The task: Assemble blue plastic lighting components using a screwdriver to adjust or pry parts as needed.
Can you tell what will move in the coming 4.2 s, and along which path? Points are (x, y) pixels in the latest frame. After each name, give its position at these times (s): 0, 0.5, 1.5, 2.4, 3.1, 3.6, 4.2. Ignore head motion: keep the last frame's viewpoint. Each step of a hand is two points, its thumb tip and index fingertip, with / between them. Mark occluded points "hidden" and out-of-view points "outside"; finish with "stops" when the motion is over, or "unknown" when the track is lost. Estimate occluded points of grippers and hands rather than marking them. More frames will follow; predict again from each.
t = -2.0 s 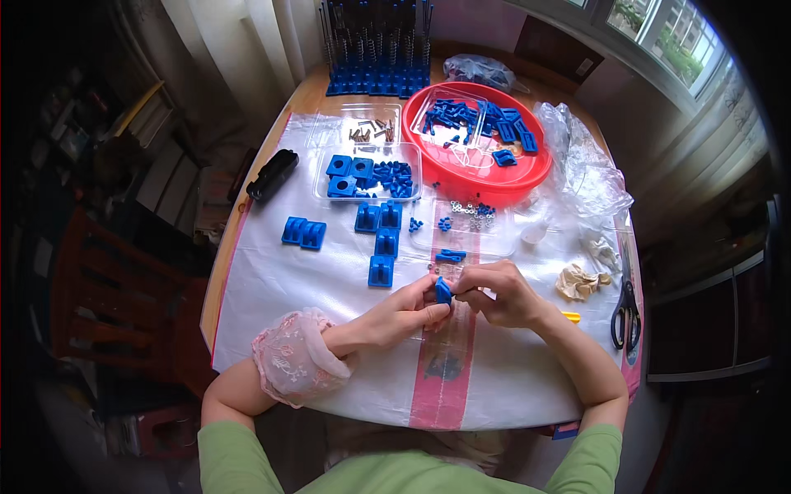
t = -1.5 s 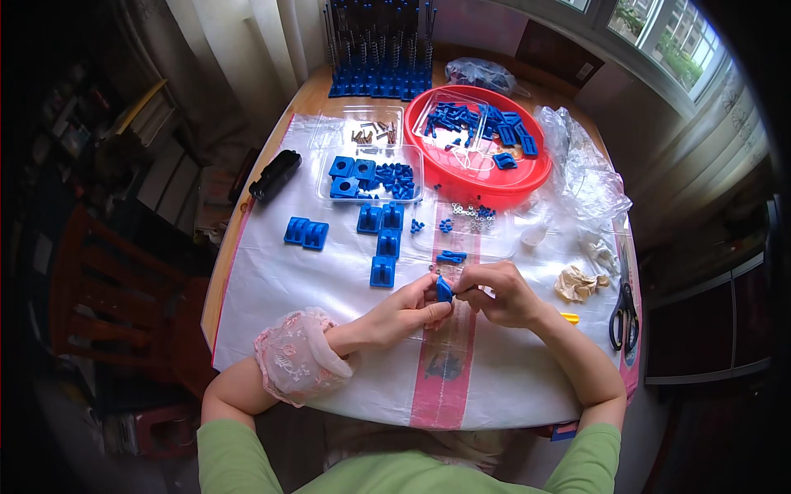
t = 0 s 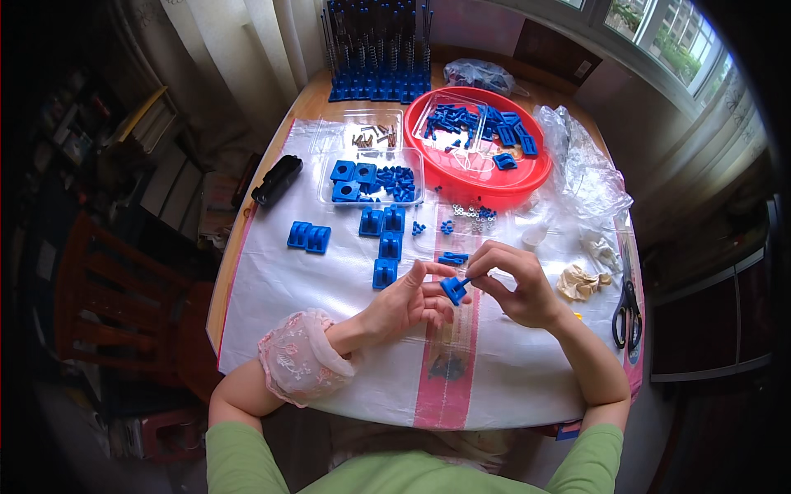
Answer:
blue plastic square bracket: (452, 290) (450, 297) (436, 305) (442, 302) (453, 302) (453, 305) (456, 311)
small blue plastic lever: (465, 282) (452, 283) (428, 284) (432, 282) (446, 302) (444, 311) (456, 324)
brass screw: hidden hidden hidden (466, 293) (467, 306) (468, 313) (468, 319)
left hand: (427, 265)/(455, 271) (454, 316)/(459, 278) (422, 296)/(450, 298) (430, 297)/(457, 292) (448, 311)/(461, 284) (449, 316)/(461, 286) (450, 326)/(465, 297)
right hand: (474, 279)/(472, 276) (461, 292)/(460, 283) (511, 291)/(513, 287) (480, 309)/(478, 301) (597, 244)/(601, 231) (479, 322)/(477, 314) (475, 328)/(475, 316)

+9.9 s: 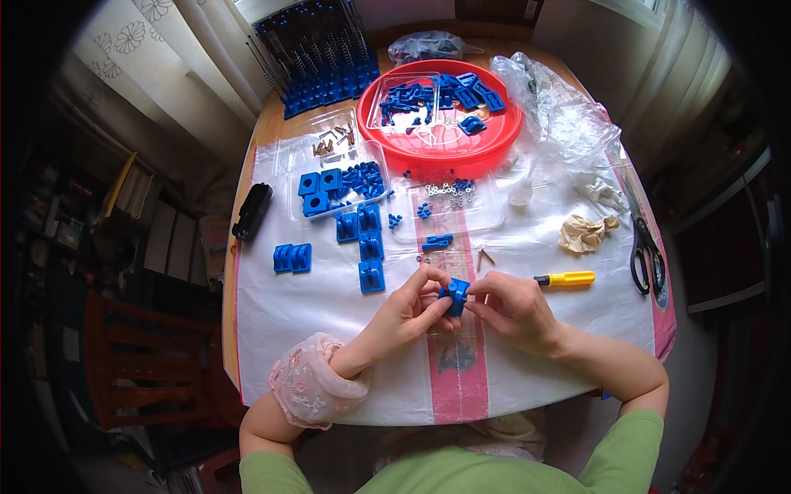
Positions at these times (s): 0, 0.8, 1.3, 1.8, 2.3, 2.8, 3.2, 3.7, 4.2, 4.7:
blue plastic square bracket: (456, 296) (457, 297) (462, 303) (458, 308) (453, 316) (459, 305) (463, 304) (463, 301) (463, 298) (438, 268)
small blue plastic lever: (445, 293) (446, 293) (451, 298) (467, 305) (461, 315) (465, 303) (468, 300) (469, 293) (465, 286) (423, 249)
left hand: (447, 302)/(452, 285) (448, 302)/(453, 287) (452, 309)/(455, 292) (442, 300)/(441, 280) (422, 278)/(426, 269) (444, 295)/(452, 286) (448, 301)/(456, 288) (450, 303)/(457, 289) (449, 298)/(457, 286) (422, 270)/(429, 259)
right hand: (472, 307)/(474, 299) (472, 306)/(475, 298) (475, 305)/(474, 288) (472, 318)/(462, 291) (469, 327)/(458, 300) (473, 314)/(464, 290) (470, 313)/(467, 289) (474, 310)/(470, 284) (472, 309)/(471, 281) (530, 291)/(540, 273)

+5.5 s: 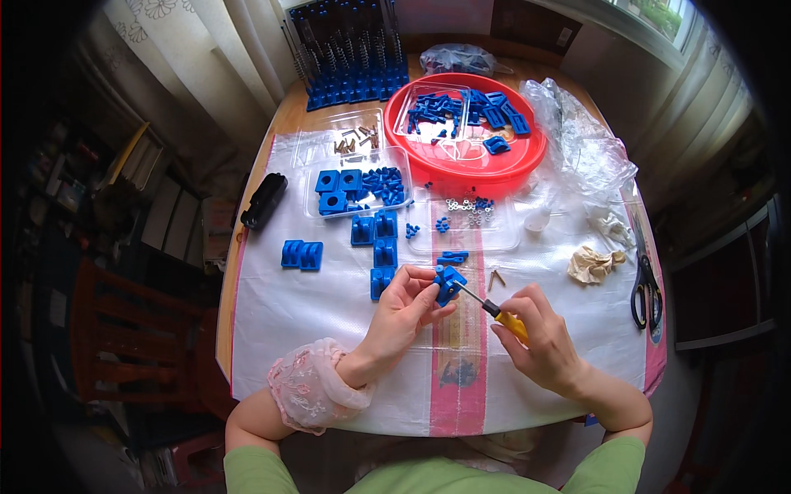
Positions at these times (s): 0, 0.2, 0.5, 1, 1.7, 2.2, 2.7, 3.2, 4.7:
right hand: (497, 328)/(509, 306) (502, 328)/(511, 314) (502, 329)/(508, 321) (502, 328)/(506, 318) (495, 330)/(498, 310) (491, 331)/(503, 322) (490, 331)/(500, 312) stops

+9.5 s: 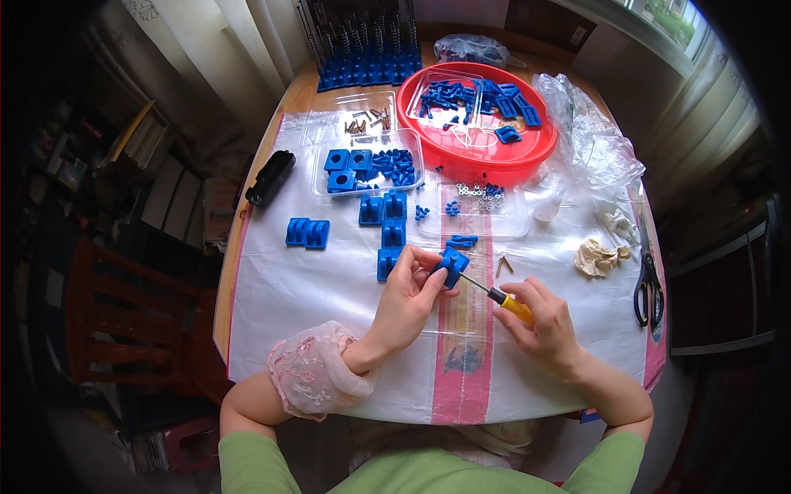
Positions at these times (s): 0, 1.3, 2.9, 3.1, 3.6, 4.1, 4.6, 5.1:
left hand: (444, 270)/(441, 262) (444, 269)/(440, 261) (444, 270)/(441, 261) (445, 270)/(440, 261) (446, 268)/(440, 259) (446, 272)/(444, 263) (446, 272)/(444, 262) (451, 275)/(460, 253)

